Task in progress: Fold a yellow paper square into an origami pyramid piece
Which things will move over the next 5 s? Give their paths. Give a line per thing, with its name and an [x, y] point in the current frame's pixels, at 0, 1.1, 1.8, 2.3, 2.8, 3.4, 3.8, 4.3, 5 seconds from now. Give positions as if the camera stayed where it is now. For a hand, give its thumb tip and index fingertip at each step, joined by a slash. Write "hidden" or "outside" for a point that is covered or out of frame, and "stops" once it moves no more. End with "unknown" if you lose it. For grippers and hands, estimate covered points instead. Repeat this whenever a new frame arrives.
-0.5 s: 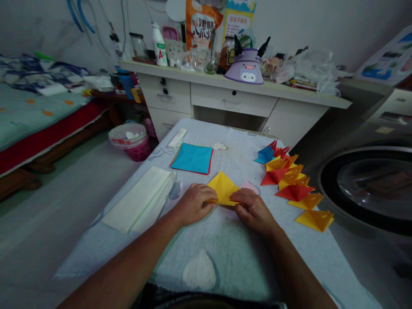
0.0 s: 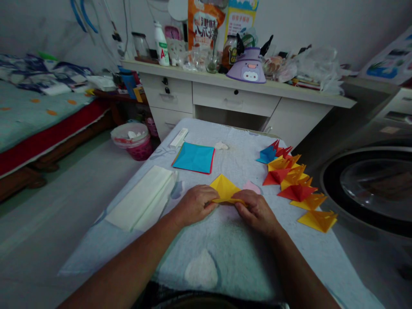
left hand: [217, 204]/[221, 203] [210, 211]/[214, 212] [213, 201]/[215, 200] [211, 196]/[215, 192] [209, 195]/[212, 182] [215, 198]/[222, 197] [226, 216]/[230, 199] [224, 216]/[232, 203] [214, 199]/[214, 196]
right hand: [237, 204]/[230, 203] [246, 201]/[237, 197] [237, 201]/[232, 198] [238, 196]/[234, 196] [236, 196]/[236, 197] [238, 194]/[240, 196] [238, 194]/[240, 193] [237, 198]/[231, 197] [222, 199]/[231, 193]

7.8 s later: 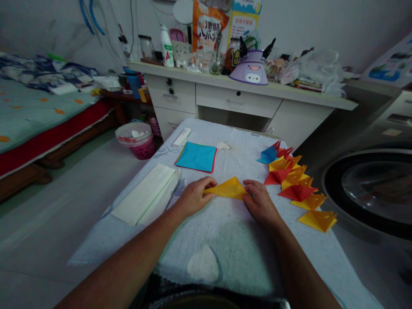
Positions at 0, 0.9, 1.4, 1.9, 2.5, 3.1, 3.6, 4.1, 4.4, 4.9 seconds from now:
yellow origami paper square: [229, 189] [227, 191] [224, 192] [224, 193] [225, 194] [223, 196] [224, 197] [226, 197] [226, 196] [227, 193]
left hand: [212, 195]/[217, 188] [221, 198]/[220, 191] [214, 194]/[220, 187] [205, 193]/[217, 173] [207, 194]/[218, 181] [213, 192]/[218, 183] [208, 191]/[212, 188] [215, 218]/[225, 197] [209, 213]/[225, 198] [213, 201]/[221, 200]
right hand: [244, 195]/[241, 192] [244, 193]/[241, 192] [240, 198]/[234, 191] [248, 206]/[243, 201] [244, 205]/[239, 197] [240, 205]/[230, 200] [242, 204]/[232, 201] [242, 203]/[233, 199] stops

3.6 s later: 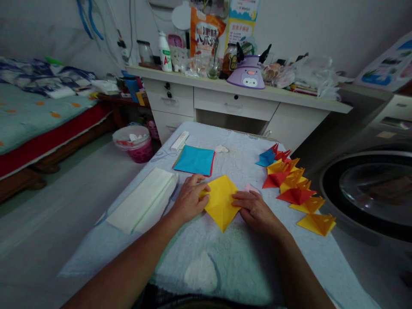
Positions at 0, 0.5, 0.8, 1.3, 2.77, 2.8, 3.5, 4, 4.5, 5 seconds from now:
yellow origami paper square: [222, 201] [225, 202] [225, 200] [225, 197] [226, 191] [226, 191] [224, 192] [224, 193] [227, 191] [226, 190]
left hand: [206, 195]/[210, 192] [213, 223]/[224, 201] [208, 218]/[224, 203] [211, 205]/[219, 204] [208, 194]/[213, 182] [208, 194]/[213, 181] [207, 196]/[213, 192] [206, 196]/[213, 193] [217, 203]/[226, 200] [222, 211]/[229, 202]
right hand: [241, 208]/[231, 205] [241, 207]/[232, 203] [241, 206]/[232, 202] [242, 204]/[232, 201] [240, 197]/[239, 188] [240, 197]/[239, 189] [240, 196]/[236, 190] [240, 196]/[236, 190] [240, 195]/[235, 190] [240, 194]/[236, 186]

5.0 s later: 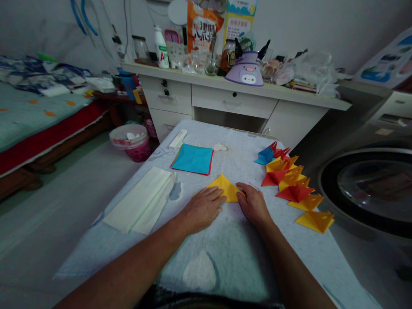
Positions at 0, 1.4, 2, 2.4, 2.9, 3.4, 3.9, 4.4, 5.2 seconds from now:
left hand: [221, 210]/[228, 200] [214, 198]/[215, 199] [215, 199]/[213, 197] [213, 198]/[213, 197] [206, 198]/[211, 197] [200, 199]/[209, 195] [202, 198]/[209, 195] [205, 196]/[212, 193] [210, 192]/[216, 189]
right hand: [239, 192]/[235, 185] [224, 199]/[223, 198] [221, 198]/[225, 195] [222, 199]/[225, 193] [227, 200]/[226, 193] [237, 200]/[231, 190] [238, 199]/[232, 190] [240, 197]/[233, 187] [243, 193]/[236, 183]

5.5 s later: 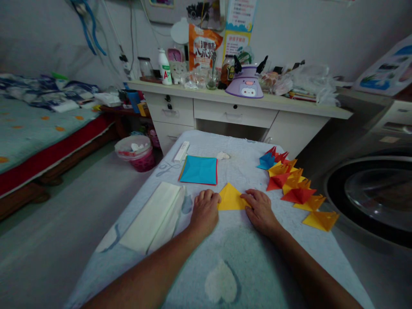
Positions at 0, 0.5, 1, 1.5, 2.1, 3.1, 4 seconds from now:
left hand: [213, 206]/[220, 203] [209, 208]/[218, 204] [210, 207]/[217, 203] [205, 213]/[219, 204] [202, 215]/[219, 203] [224, 214]/[219, 197] [217, 211]/[221, 194]
right hand: [248, 207]/[241, 196] [257, 208]/[246, 196] [242, 205]/[237, 198] [238, 206]/[234, 199] [244, 207]/[234, 200] stops

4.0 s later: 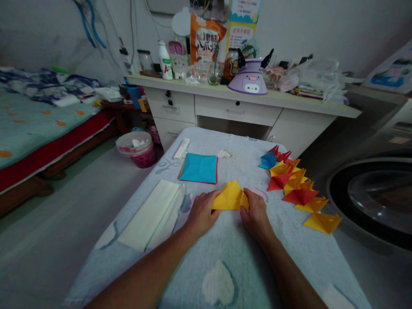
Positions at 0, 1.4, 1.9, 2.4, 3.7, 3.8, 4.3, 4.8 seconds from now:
yellow origami paper square: [230, 197] [232, 194] [238, 192] [230, 194] [239, 196] [238, 197] [235, 200] [236, 200]
left hand: [216, 210]/[221, 193] [221, 209]/[220, 199] [219, 199]/[219, 188] [211, 191]/[210, 181] [214, 209]/[223, 187] [216, 210]/[226, 192] [216, 212]/[219, 211] [218, 209]/[218, 209]

